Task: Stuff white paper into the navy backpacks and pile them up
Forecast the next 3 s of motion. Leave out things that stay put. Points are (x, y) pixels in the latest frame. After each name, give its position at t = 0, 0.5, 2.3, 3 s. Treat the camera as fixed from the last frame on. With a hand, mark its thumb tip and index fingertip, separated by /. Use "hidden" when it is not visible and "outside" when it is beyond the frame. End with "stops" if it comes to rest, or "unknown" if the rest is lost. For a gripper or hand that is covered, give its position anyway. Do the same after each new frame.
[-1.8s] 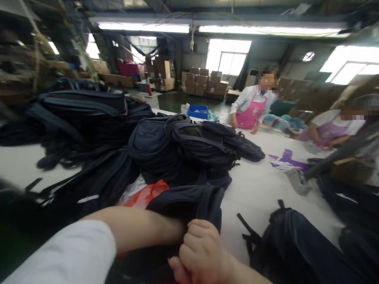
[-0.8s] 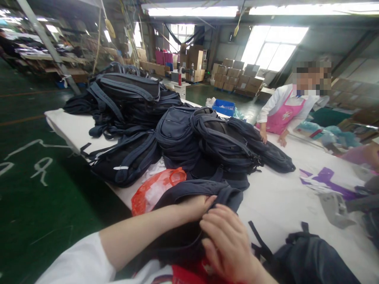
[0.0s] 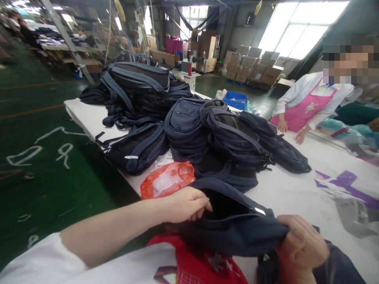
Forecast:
navy backpack: (228, 221) (214, 234) (219, 221) (232, 210)
left hand: (211, 202)/(208, 219) (229, 203)/(222, 199) (230, 198)/(228, 196) (198, 177)/(197, 175)
right hand: (297, 230)/(276, 226) (263, 235)/(251, 231) (272, 231)/(264, 235) (309, 228)/(299, 232)

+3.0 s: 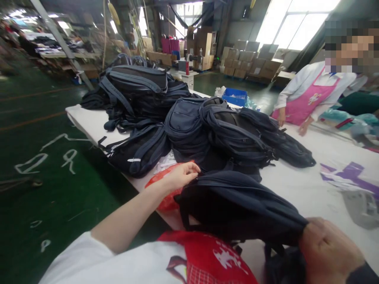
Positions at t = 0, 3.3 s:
navy backpack: (237, 209) (273, 216)
left hand: (200, 178)/(199, 175) outside/(274, 279)
right hand: (316, 225)/(306, 228) (281, 233)/(285, 219)

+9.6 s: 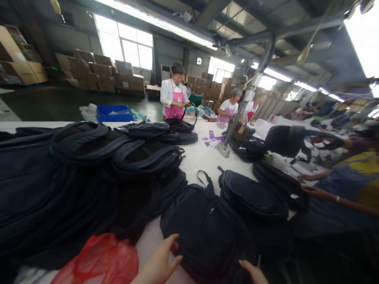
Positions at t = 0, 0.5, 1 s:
navy backpack: (204, 233) (231, 223) (232, 230)
left hand: (176, 261)/(177, 240) (173, 255)/(171, 218) (207, 254)/(206, 255)
right hand: (242, 254)/(238, 260) (261, 195)/(255, 198) (270, 193)/(272, 186)

